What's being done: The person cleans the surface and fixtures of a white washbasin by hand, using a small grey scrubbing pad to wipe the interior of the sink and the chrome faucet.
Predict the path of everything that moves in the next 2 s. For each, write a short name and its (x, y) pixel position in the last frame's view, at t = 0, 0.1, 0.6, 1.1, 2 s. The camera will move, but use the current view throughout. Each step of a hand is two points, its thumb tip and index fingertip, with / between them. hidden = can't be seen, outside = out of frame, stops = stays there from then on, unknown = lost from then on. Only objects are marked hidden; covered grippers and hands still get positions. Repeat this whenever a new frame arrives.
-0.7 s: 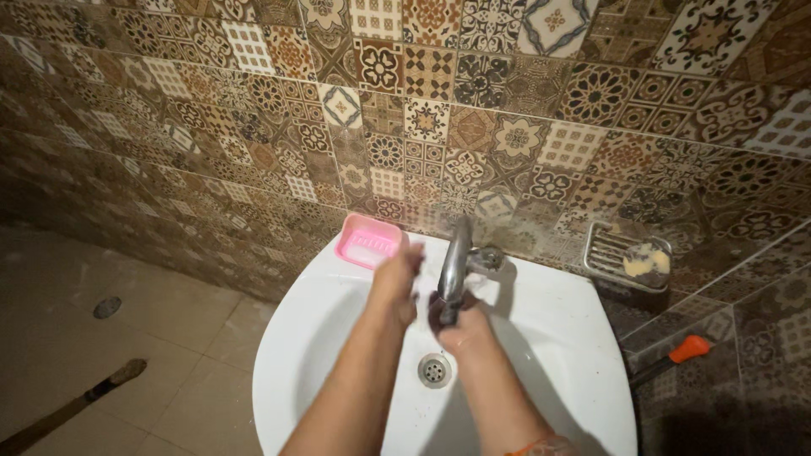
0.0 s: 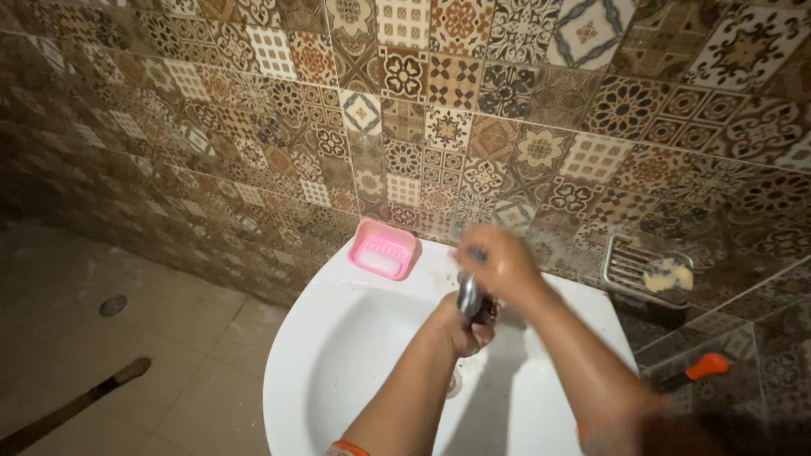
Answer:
small grey scrubbing pad: (475, 255) (487, 226) hidden hidden hidden
left hand: (488, 280)/(487, 293) (474, 293)/(473, 299) (481, 198)/(493, 208) (453, 300)/(465, 300) (452, 215)/(470, 218)
right hand: (456, 259)/(463, 252) (463, 231)/(467, 231) (479, 248)/(471, 236) (479, 214)/(469, 243) (475, 226)/(469, 233)

